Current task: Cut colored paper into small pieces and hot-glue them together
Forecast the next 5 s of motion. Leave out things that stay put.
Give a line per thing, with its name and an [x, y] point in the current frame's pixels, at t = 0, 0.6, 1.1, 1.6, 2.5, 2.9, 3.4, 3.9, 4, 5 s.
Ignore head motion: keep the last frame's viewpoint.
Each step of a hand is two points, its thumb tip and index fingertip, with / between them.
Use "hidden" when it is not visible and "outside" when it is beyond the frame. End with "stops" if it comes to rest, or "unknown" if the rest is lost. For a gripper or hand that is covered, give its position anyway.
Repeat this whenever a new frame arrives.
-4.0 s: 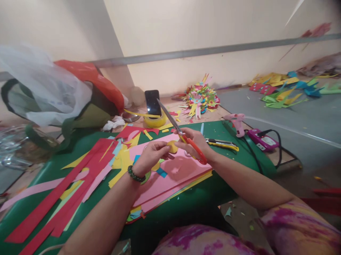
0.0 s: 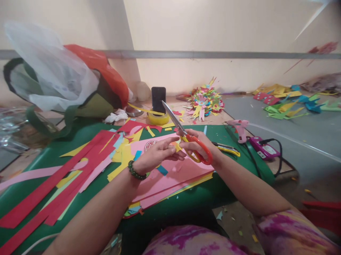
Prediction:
scissors with red and yellow handles: [183, 132] [186, 132] [186, 133] [185, 132] [185, 132] [185, 132] [184, 133] [181, 135] [188, 132] [193, 131]
left hand: [180, 148]/[182, 138] [185, 151]/[179, 155] [181, 152]/[182, 156] [183, 152]/[184, 152] [182, 149]/[178, 149] [182, 152]/[179, 150] [182, 148]/[177, 151] [175, 153]/[175, 157] [180, 150]/[177, 151] [184, 146]/[178, 150]
right hand: [179, 146]/[176, 135] [176, 147]/[179, 135] [175, 147]/[178, 134] [174, 146]/[178, 134] [174, 144]/[178, 133] [175, 144]/[179, 133] [174, 146]/[179, 134] [175, 149]/[177, 135] [176, 145]/[180, 132] [178, 143]/[185, 131]

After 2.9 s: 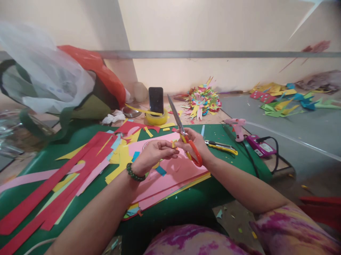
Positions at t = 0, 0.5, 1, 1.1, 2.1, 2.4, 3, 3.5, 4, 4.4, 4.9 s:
scissors with red and yellow handles: [183, 132] [181, 133] [178, 135] [186, 132] [190, 131] [180, 135] [204, 173] [200, 174] [199, 173] [208, 146] [198, 151]
small yellow paper piece: [174, 145] [174, 145] [174, 150] [175, 147] [175, 144] [175, 150] [174, 145] [176, 147] [175, 147] [183, 161] [181, 151]
left hand: [180, 152]/[177, 151] [180, 148]/[175, 151] [173, 153]/[173, 157] [178, 150]/[175, 151] [181, 146]/[175, 150] [184, 153]/[176, 156] [182, 148]/[179, 151] [183, 151]/[180, 152] [182, 149]/[178, 154] [194, 168]/[182, 170] [187, 155]/[180, 157]
right hand: [172, 144]/[177, 133] [172, 147]/[176, 134] [173, 149]/[175, 136] [174, 146]/[178, 132] [176, 144]/[182, 131] [173, 148]/[175, 135] [207, 202]/[195, 176] [202, 199]/[191, 175] [199, 195]/[190, 174] [191, 162]/[195, 147] [186, 163]/[188, 148]

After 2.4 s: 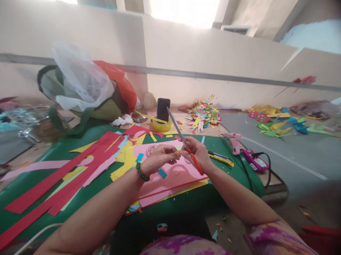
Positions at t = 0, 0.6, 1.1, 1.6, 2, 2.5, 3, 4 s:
scissors with red and yellow handles: [184, 140] [202, 176] [199, 177] [198, 176] [207, 152] [198, 156] [215, 189] [215, 191]
small yellow paper piece: [178, 153] [178, 148] [180, 150] [179, 149] [185, 162] [184, 154] [177, 155] [177, 159]
left hand: [186, 155]/[178, 159] [185, 151]/[181, 154] [186, 153]/[182, 155] [186, 151]/[181, 156] [194, 168]/[183, 170] [189, 158]/[182, 160] [181, 158]/[173, 161] [181, 163]/[172, 164]
right hand: [176, 151]/[179, 140] [203, 197]/[194, 179] [199, 195]/[190, 178] [197, 193]/[189, 178] [191, 164]/[196, 152] [187, 164]/[190, 153] [223, 208]/[210, 200] [213, 209]/[207, 203]

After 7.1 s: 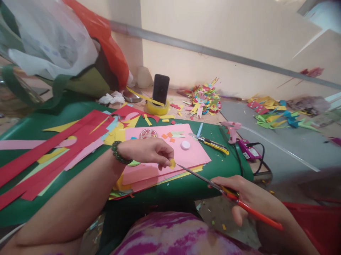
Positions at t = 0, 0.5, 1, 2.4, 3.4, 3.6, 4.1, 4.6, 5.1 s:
scissors with red and yellow handles: [217, 186] [213, 186] [210, 183] [209, 183] [214, 182] [212, 186] stops
small yellow paper piece: [173, 163] [173, 160] [175, 153] [175, 153] [174, 157] [174, 160] stops
left hand: [174, 167]/[167, 168] [175, 163]/[168, 165] [176, 157]/[169, 158] [177, 158]/[169, 159] [178, 162]/[168, 164] [177, 164]/[167, 167] [177, 165]/[166, 167] [178, 165]/[166, 166] [179, 165]/[167, 167]
right hand: [225, 225]/[215, 197] [223, 220]/[208, 197] [211, 200]/[201, 191] [213, 205]/[202, 193] [218, 219]/[210, 194] [211, 218]/[209, 198] [219, 218]/[209, 202] [223, 220]/[208, 198] [221, 217]/[209, 200]

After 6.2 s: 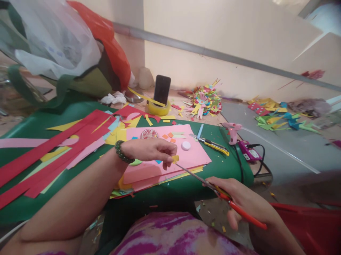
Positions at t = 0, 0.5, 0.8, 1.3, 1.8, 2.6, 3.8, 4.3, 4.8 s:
scissors with red and yellow handles: [210, 186] [214, 184] [212, 184] [214, 181] [210, 182] [209, 181] [208, 180] [207, 179] [216, 182]
small yellow paper piece: [175, 159] [177, 157] [177, 155] [177, 151] [178, 155] [179, 153] [180, 151] stops
left hand: [181, 163]/[168, 163] [181, 162]/[171, 162] [180, 161]/[171, 160] [179, 158]/[171, 156] [178, 160]/[172, 159] [181, 158]/[172, 158] [185, 155]/[175, 157] [186, 155]/[175, 155] [183, 153]/[175, 151]
right hand: [214, 224]/[208, 197] [228, 222]/[209, 195] [222, 217]/[204, 195] [220, 217]/[205, 189] [215, 216]/[205, 192] [220, 208]/[203, 190] [202, 206]/[203, 190] [201, 205]/[202, 189] [212, 205]/[206, 187]

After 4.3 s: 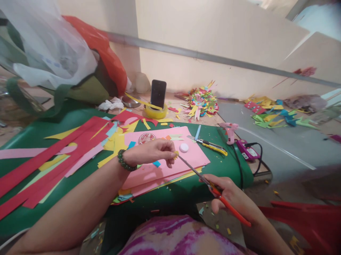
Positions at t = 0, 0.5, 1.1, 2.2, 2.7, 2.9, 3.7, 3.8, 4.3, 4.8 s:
scissors with red and yellow handles: [206, 181] [215, 183] [208, 185] [208, 185] [209, 186] [208, 186] [211, 183] [209, 183] [207, 181] [207, 180]
small yellow paper piece: [176, 153] [175, 153] [175, 157] [174, 159] [174, 160] [174, 160] [175, 159] [176, 158] [177, 155] [177, 154]
left hand: [182, 158]/[172, 158] [179, 156]/[172, 155] [178, 161]/[171, 160] [178, 163]/[172, 162] [179, 165]/[173, 163] [179, 165]/[173, 163] [180, 163]/[173, 162] [181, 162]/[173, 160] [182, 158]/[175, 156] [183, 158]/[175, 156]
right hand: [200, 208]/[201, 190] [211, 207]/[205, 188] [206, 218]/[202, 193] [212, 218]/[204, 196] [207, 217]/[206, 197] [206, 216]/[206, 197] [215, 221]/[205, 191] [212, 218]/[203, 190] [217, 209]/[201, 191] [213, 205]/[203, 190]

